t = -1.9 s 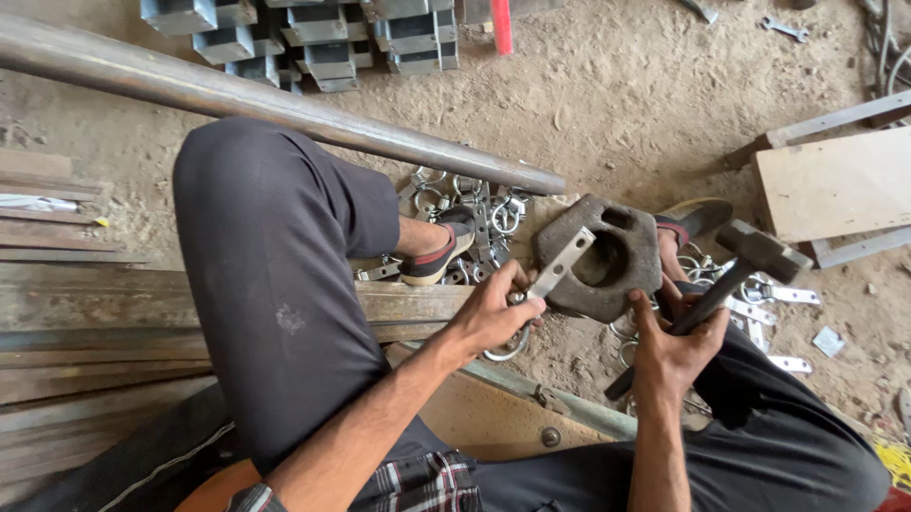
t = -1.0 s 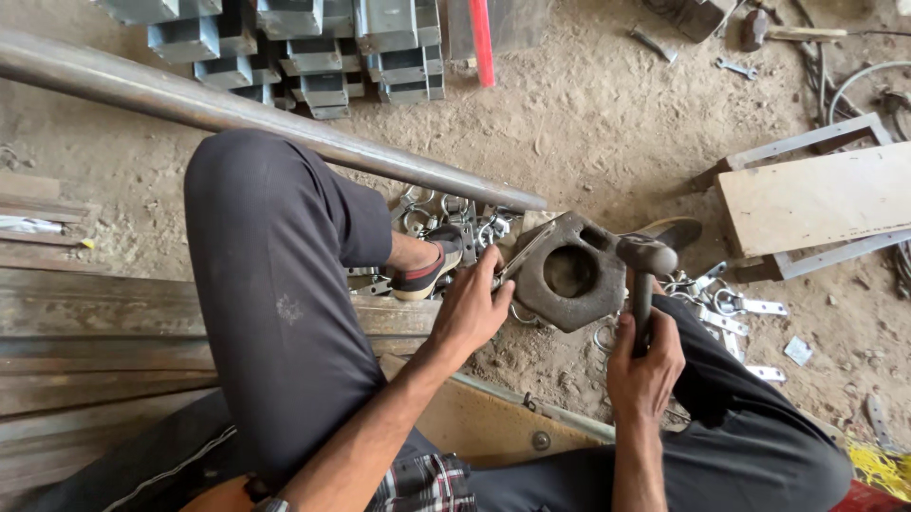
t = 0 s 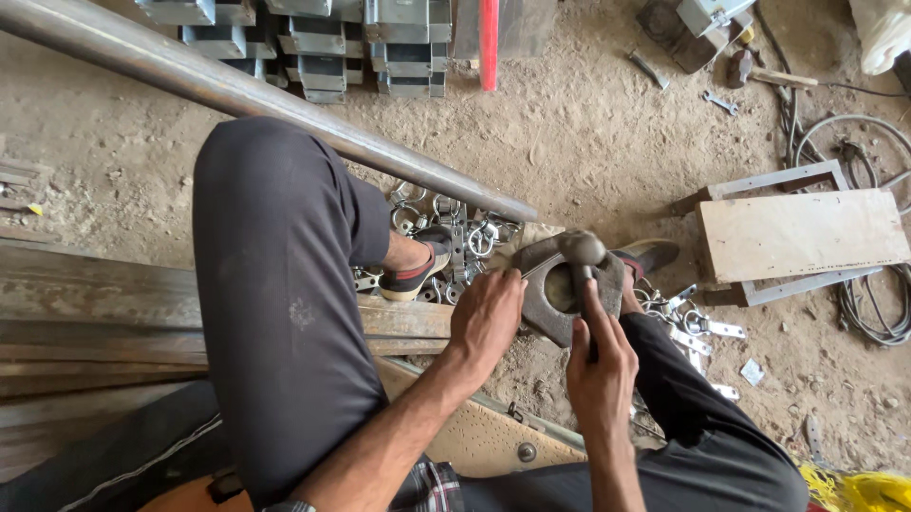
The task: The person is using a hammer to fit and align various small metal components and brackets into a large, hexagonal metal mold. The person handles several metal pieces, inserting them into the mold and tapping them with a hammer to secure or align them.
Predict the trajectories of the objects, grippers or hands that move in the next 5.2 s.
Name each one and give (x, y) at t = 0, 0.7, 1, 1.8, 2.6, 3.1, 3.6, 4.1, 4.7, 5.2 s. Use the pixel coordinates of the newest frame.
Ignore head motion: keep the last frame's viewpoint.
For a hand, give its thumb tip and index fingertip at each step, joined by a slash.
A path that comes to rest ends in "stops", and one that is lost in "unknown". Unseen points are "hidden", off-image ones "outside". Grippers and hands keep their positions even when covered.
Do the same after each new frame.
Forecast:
steel hammer with dark handle: (584, 273) (615, 302) (617, 303) (618, 301) stops
right hand: (582, 321)/(595, 281) (602, 343)/(628, 309) (604, 344)/(629, 309) (603, 344)/(628, 311) (603, 342)/(628, 308) stops

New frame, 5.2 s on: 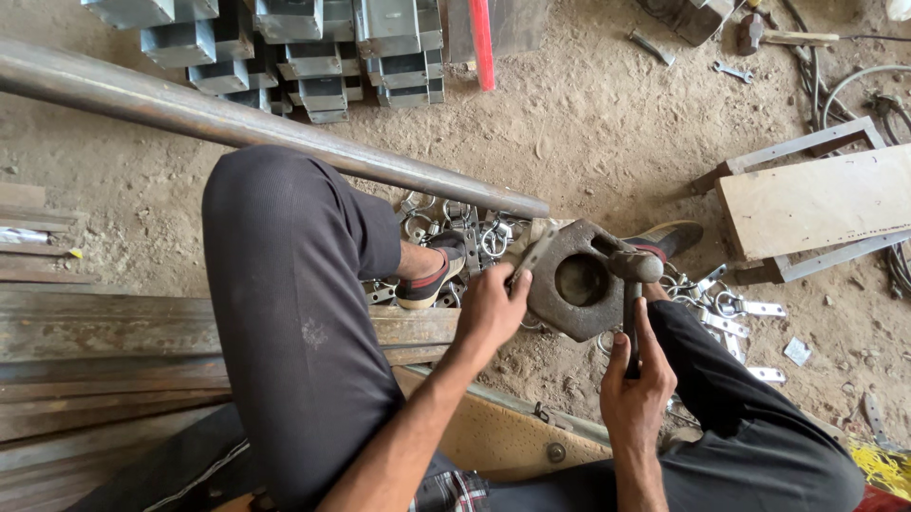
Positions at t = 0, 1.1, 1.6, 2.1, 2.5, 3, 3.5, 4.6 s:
steel hammer with dark handle: (632, 289) (633, 294) (663, 277) (583, 283) stops
silver ring clamp with two-hole flat bracket: (524, 265) (524, 274) (527, 273) (526, 275) (520, 276) (516, 287) stops
left hand: (524, 276)/(518, 300) (527, 275)/(503, 276) (529, 276)/(504, 278) (533, 280)/(511, 277) (520, 290)/(492, 274) (509, 276)/(491, 281) (501, 278)/(487, 282) (503, 276)/(483, 277)
right hand: (623, 333)/(644, 297) (624, 340)/(644, 303) (645, 329)/(674, 289) (585, 331)/(593, 287) (583, 333)/(591, 292) stops

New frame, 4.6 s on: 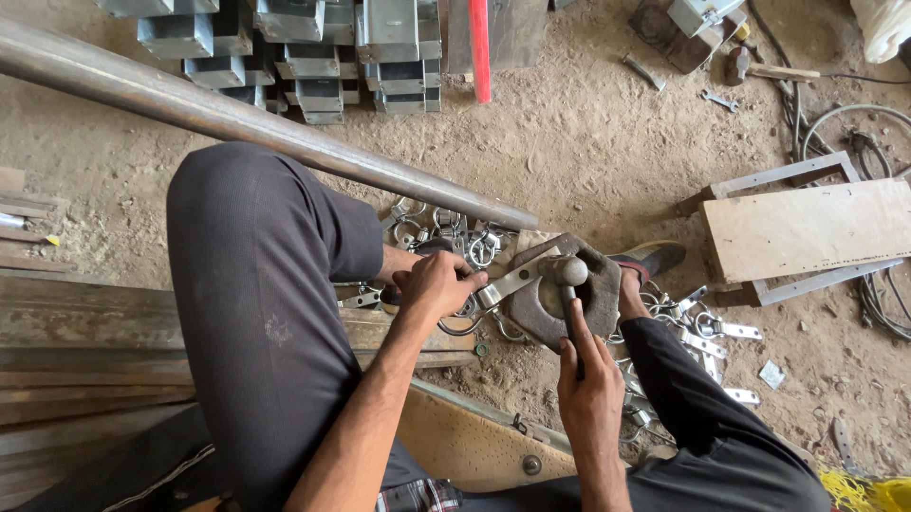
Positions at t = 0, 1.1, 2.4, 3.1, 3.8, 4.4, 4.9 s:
steel hammer with dark handle: (568, 290) (626, 274) (581, 256) (591, 269) (568, 269) (575, 276) (565, 260)
silver ring clamp with two-hole flat bracket: (495, 290) (515, 282) (502, 271) (512, 269) (506, 271) stops
left hand: (490, 278)/(470, 279) (518, 286)/(488, 285) (496, 274)/(476, 267) (506, 274)/(486, 265) (505, 275)/(478, 273) (502, 268)/(493, 260) (497, 273)/(489, 262)
right hand: (567, 341)/(577, 300) (602, 318)/(622, 280) (583, 319)/(595, 273) (587, 325)/(600, 279) (571, 332)/(577, 289) (566, 316)/(579, 276) (571, 313)/(574, 272)

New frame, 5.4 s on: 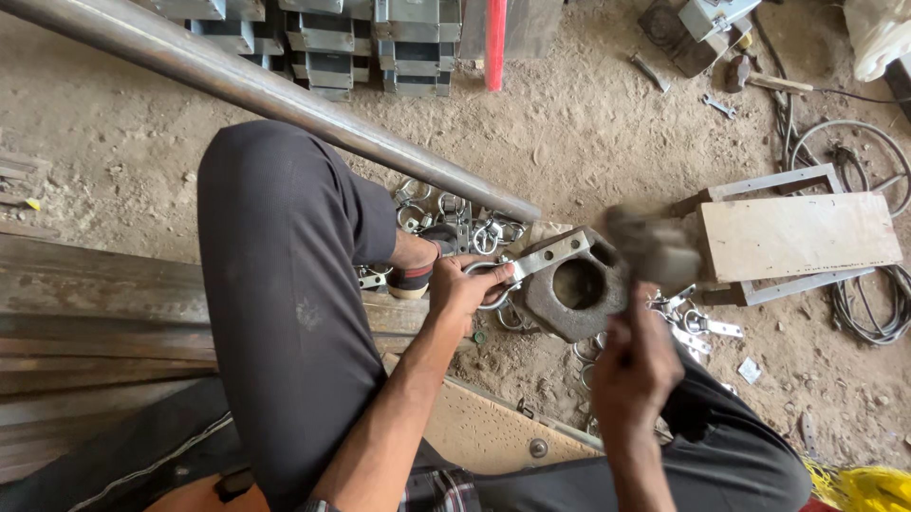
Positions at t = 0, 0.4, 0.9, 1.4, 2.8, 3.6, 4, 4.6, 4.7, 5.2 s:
steel hammer with dark handle: (643, 277) (581, 279) (728, 262) (587, 271) (681, 278) (591, 301) (596, 302) (596, 299) (601, 299) (606, 285)
silver ring clamp with two-hole flat bracket: (521, 269) (517, 274) (521, 275) (522, 277) (525, 276) (526, 274) (531, 275) (531, 264) (530, 262) (542, 257)
left hand: (509, 272)/(496, 264) (536, 284)/(505, 270) (525, 281)/(496, 286) (527, 283)/(492, 285) (527, 282)/(492, 284) (517, 289)/(506, 271) (531, 292)/(512, 272) (527, 275)/(517, 277) (521, 276)/(516, 276) (531, 284)/(521, 259)
right hand: (621, 313)/(639, 277) (584, 332)/(591, 287) (693, 330)/(740, 292) (595, 325)/(596, 277) (657, 339)/(695, 304) (589, 353)/(602, 313) (591, 351)/(607, 311) (592, 353)/(606, 310) (596, 353)/(610, 307) (607, 345)/(621, 300)

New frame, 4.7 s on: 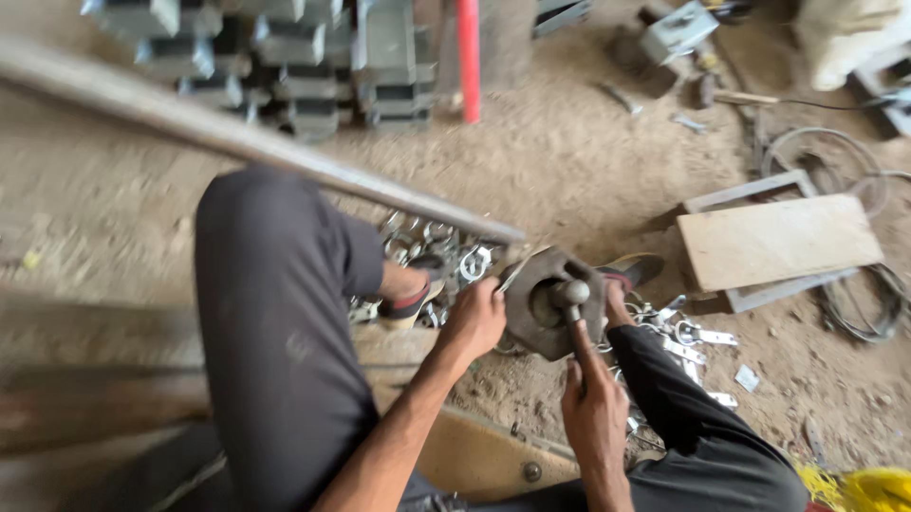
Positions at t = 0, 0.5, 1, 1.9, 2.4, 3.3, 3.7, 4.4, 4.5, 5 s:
steel hammer with dark handle: (572, 309) (578, 295) (580, 298) (615, 291) (554, 277) (560, 278) (561, 283) (544, 287) stops
silver ring clamp with two-hole flat bracket: (508, 277) (517, 272) (509, 269) (511, 286) (507, 286) (504, 281) (505, 284) (492, 302) stops
left hand: (499, 291)/(496, 292) (508, 298)/(497, 275) (512, 283)/(496, 266) (509, 292)/(484, 272) (506, 290)/(492, 283) (496, 276)/(471, 260) (506, 291)/(495, 285) (511, 293)/(487, 291) (508, 296)/(489, 283) (502, 297)/(490, 278)
right hand: (572, 362)/(581, 316) (583, 353)/(593, 309) (581, 355)/(592, 310) (598, 340)/(627, 302) (558, 332)/(566, 287) (559, 333)/(569, 284) (558, 337)/(570, 286) (552, 345)/(553, 297) stops

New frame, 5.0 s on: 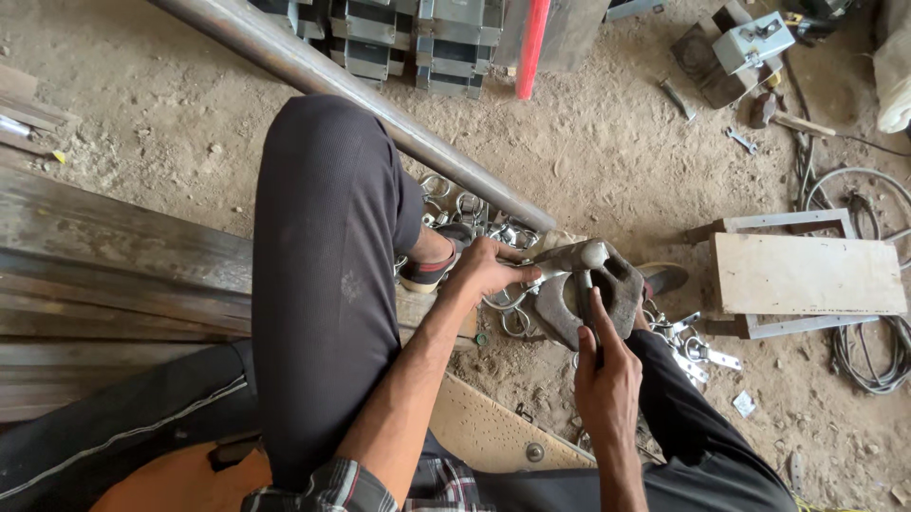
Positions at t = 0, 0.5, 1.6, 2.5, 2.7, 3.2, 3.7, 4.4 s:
steel hammer with dark handle: (587, 274) (692, 275) (609, 280) (610, 288) stops
silver ring clamp with two-hole flat bracket: (528, 277) (537, 274) (532, 277) (551, 268) stops
left hand: (536, 280)/(525, 259) (537, 280)/(522, 262) (533, 279)/(520, 261) (555, 273)/(535, 268) stops
right hand: (586, 329)/(597, 289) (663, 330)/(707, 296) (601, 343)/(614, 299) (599, 335)/(618, 295) stops

